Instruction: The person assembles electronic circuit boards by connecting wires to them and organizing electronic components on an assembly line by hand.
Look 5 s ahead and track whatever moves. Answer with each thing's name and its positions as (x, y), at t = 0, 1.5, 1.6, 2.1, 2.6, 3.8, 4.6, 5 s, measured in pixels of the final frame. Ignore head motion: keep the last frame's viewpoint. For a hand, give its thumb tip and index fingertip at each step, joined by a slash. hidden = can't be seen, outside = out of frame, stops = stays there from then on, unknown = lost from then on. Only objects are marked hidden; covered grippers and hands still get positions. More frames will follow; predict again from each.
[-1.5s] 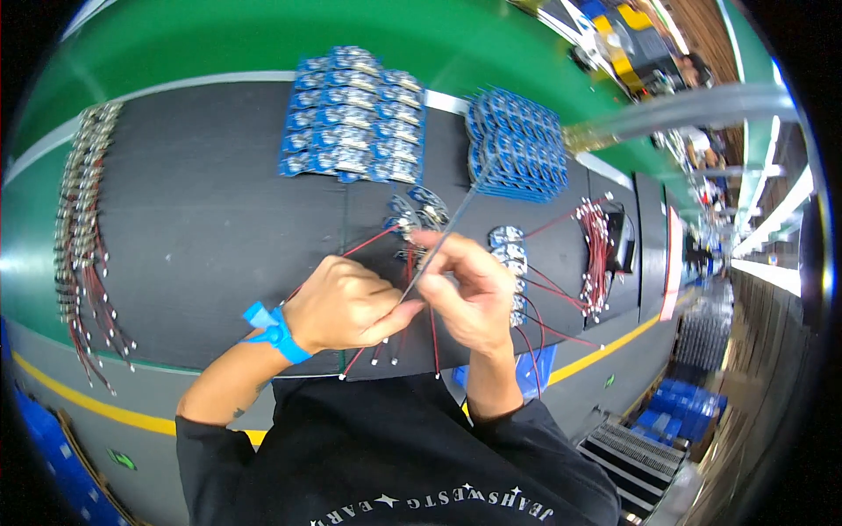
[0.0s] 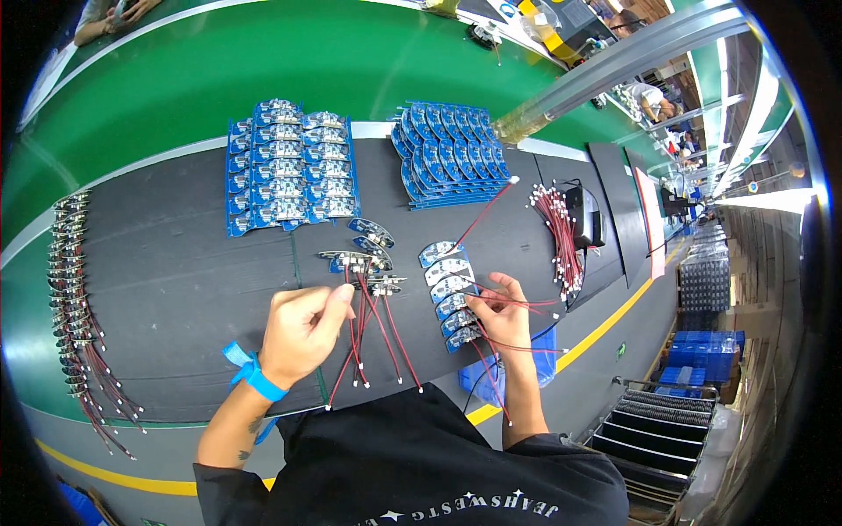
panel of blue circuit boards with red wires: (451, 295) (397, 297) (390, 315) (395, 312) (367, 343) (370, 292) (387, 273) (398, 272)
small blue circuit board with red wire: hidden hidden hidden hidden (420, 258) (435, 224) stops
small blue circuit board with red wire: hidden hidden hidden hidden (426, 285) (452, 283) stops
small blue circuit board with red wire: hidden hidden hidden hidden hidden hidden (342, 332) (364, 344)
left hand: (343, 288)/(340, 318) (368, 281)/(393, 286) (355, 268)/(381, 293) (363, 281)/(387, 306) (362, 287)/(383, 314) (344, 268)/(348, 295) (340, 273)/(365, 339) (367, 282)/(371, 322)
right hand: (471, 295)/(478, 292) (448, 211)/(422, 243) (435, 214)/(413, 258) (442, 205)/(422, 247) (438, 209)/(420, 259) (399, 248)/(387, 271) (423, 226)/(401, 238) (425, 226)/(407, 237)

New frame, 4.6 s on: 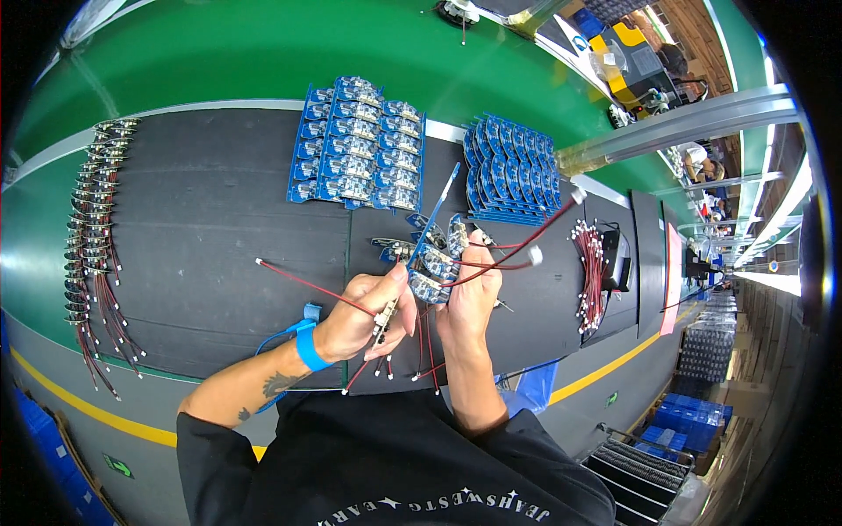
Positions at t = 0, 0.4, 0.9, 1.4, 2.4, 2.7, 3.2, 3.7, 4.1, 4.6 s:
panel of blue circuit boards with red wires: (434, 272) (442, 273) (436, 275) (436, 291) hidden hidden hidden hidden hidden hidden
thin blue circuit panel edge strip: (434, 214) (445, 217) (434, 219) (432, 226) (398, 171) (422, 196) hidden hidden hidden hidden
small blue circuit board with red wire: (503, 305) (503, 305) (503, 305) (503, 305) (503, 305) (503, 305) (503, 305) (503, 305) (487, 286) (485, 293)
small blue circuit board with red wire: (384, 320) (400, 336) (369, 371) (369, 371) (369, 371) (369, 371) (369, 385) (369, 397) (451, 330) (444, 323)
left hand: (397, 262)/(405, 332) (419, 277)/(410, 316) (412, 279)/(403, 316) (420, 301)/(402, 324) (384, 240)/(360, 259) (395, 265)/(381, 266) (364, 381)/(380, 361) (335, 399)/(356, 392) (431, 350)/(449, 328) (442, 355)/(469, 315)
right hand: (482, 235)/(458, 242) (482, 236)/(463, 242) (475, 235)/(453, 248) (467, 243)/(444, 251) (499, 239)/(491, 243) (464, 254)/(472, 238) (639, 354)/(639, 350) (505, 316)/(512, 296) (494, 293)/(496, 284) (482, 308)/(488, 298)

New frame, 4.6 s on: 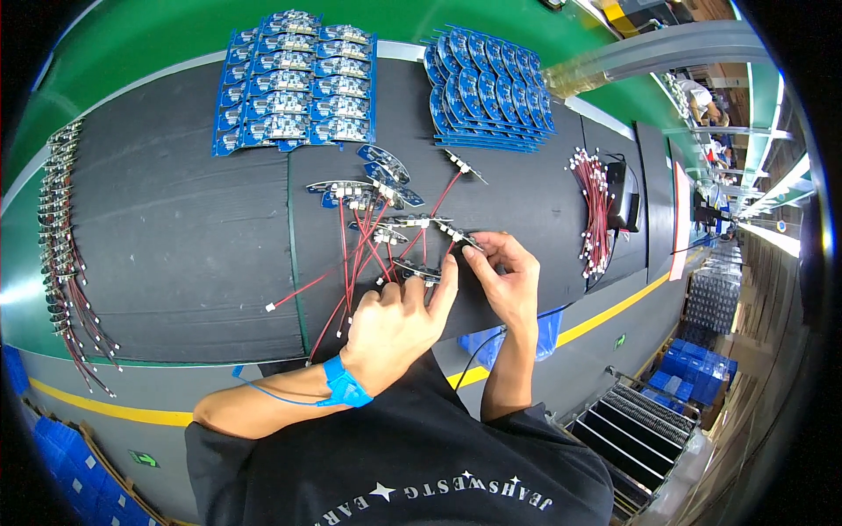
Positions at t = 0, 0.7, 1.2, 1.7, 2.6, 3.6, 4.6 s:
small blue circuit board with red wire: (463, 166) (460, 183) (449, 220) (450, 228) (447, 217) (450, 219) hidden
small blue circuit board with red wire: (457, 235) (449, 254) (449, 254) (449, 254) (449, 254) (447, 279) hidden
bunch of wired circuit boards: hidden hidden hidden hidden (391, 238) (401, 248) (409, 334)
left hand: (421, 309)/(448, 261) (410, 310)/(422, 262) (414, 306)/(406, 242) (410, 315)/(385, 251) (367, 309)/(365, 306) (424, 313)/(407, 289) (405, 399)/(403, 338)
right hand: (466, 251)/(473, 240) (476, 201)/(479, 185) (461, 255)/(460, 236) (464, 262)/(469, 233) (474, 252)/(476, 244) (459, 245)/(461, 223) (461, 374)/(447, 260)

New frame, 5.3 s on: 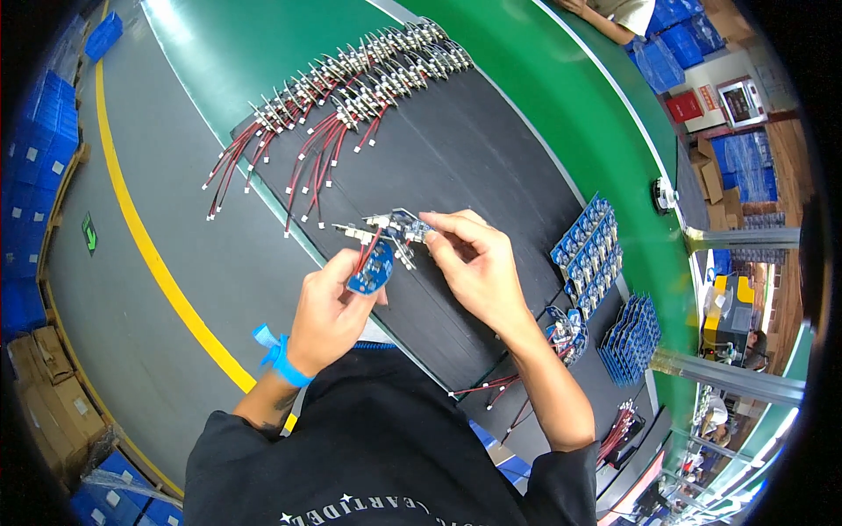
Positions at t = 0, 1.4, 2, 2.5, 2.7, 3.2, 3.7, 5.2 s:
bunch of wired circuit boards: (384, 245) (219, 199) (252, 186) (109, 224) (130, 209) (272, 196) (294, 218) (121, 203)
left hand: (379, 280)/(379, 272) (222, 219)/(240, 211) (245, 203)/(270, 196) (125, 238)/(144, 214) (147, 228)/(170, 209) (259, 223)/(291, 230) (291, 237)/(315, 246) (130, 242)/(152, 218)
right hand: (429, 238)/(424, 225) (348, 136)/(358, 136) (315, 191)/(314, 171) (335, 140)/(345, 134) (334, 142)/(341, 132) (294, 205)/(292, 161) (314, 219)/(301, 185) (325, 156)/(331, 151)

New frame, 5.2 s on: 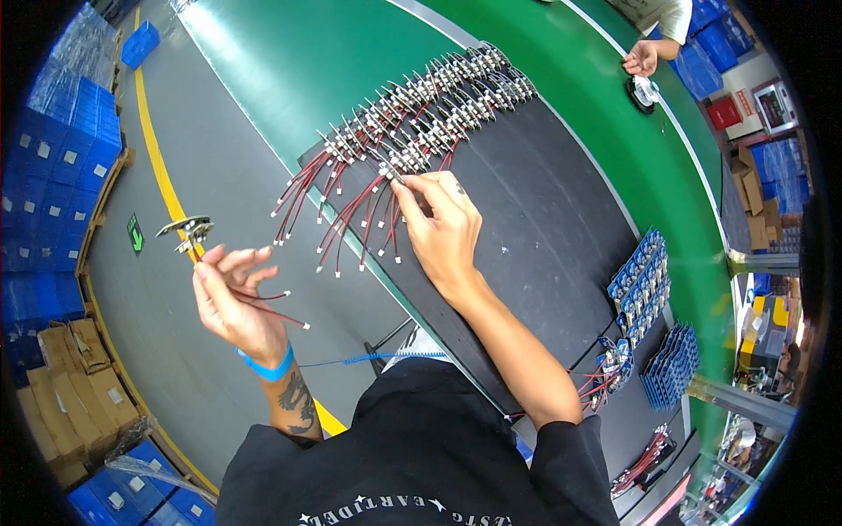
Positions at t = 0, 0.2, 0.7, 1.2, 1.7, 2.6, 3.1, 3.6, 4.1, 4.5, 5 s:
bunch of wired circuit boards: (185, 233) (187, 242) (291, 223) (356, 230) (353, 230) (252, 222) (335, 204) (358, 184) (372, 185) stops
left hand: (198, 272)/(219, 247) (194, 284)/(217, 255) (284, 261)/(312, 249) (347, 259)/(369, 252) (342, 253)/(348, 247) (259, 259)/(279, 246) (318, 238)/(319, 224) (332, 209)/(331, 209) (350, 206)/(345, 206) (355, 209)/(350, 201) (380, 223)/(368, 210)
right hand: (398, 192)/(403, 186) (397, 186)/(405, 182) (393, 215)/(394, 197) (382, 248)/(380, 227) (370, 254)/(378, 229) (379, 231)/(385, 223) (387, 194)/(393, 185) (416, 180)/(419, 175) (418, 178)/(419, 174) (436, 187)/(440, 178) (437, 180)/(441, 177)

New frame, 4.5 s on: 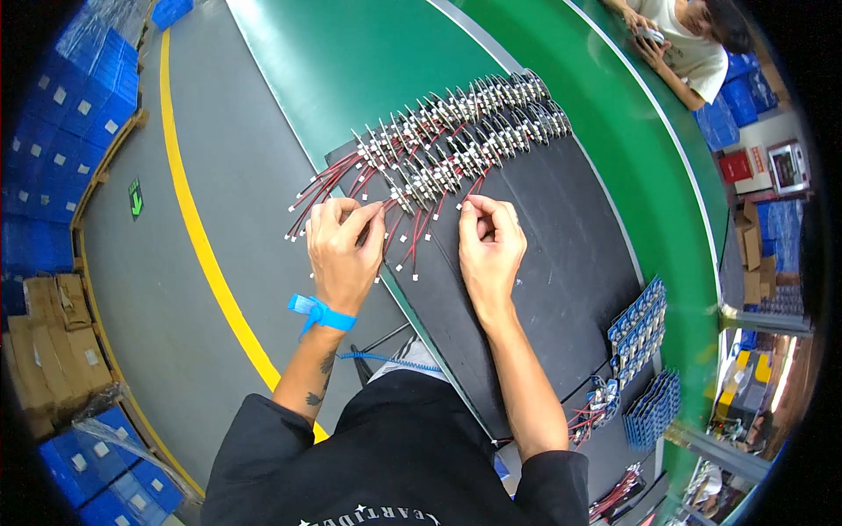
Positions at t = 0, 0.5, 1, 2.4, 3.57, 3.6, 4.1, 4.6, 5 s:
bunch of wired circuit boards: hidden hidden hidden (603, 399) (530, 255) (537, 253) (530, 261) (546, 304) (538, 304)
small blue circuit board with red wire: hidden hidden hidden hidden hidden hidden (549, 261) (573, 306) (599, 334)
left hand: (380, 216)/(377, 208) (406, 236)/(397, 221) (418, 244)/(410, 229) (575, 426)/(564, 407) (505, 293)/(498, 277) (497, 289)/(489, 271) (496, 297)/(499, 285) (510, 322)/(515, 305) (483, 288)/(493, 277)
right hand: (465, 208)/(471, 200) (466, 202)/(471, 199) (463, 200)/(468, 199) (561, 440)/(550, 442) (555, 470)/(559, 460) (561, 466)/(566, 455) (544, 278)/(558, 260) (573, 328)/(581, 309) (605, 358)/(605, 332)

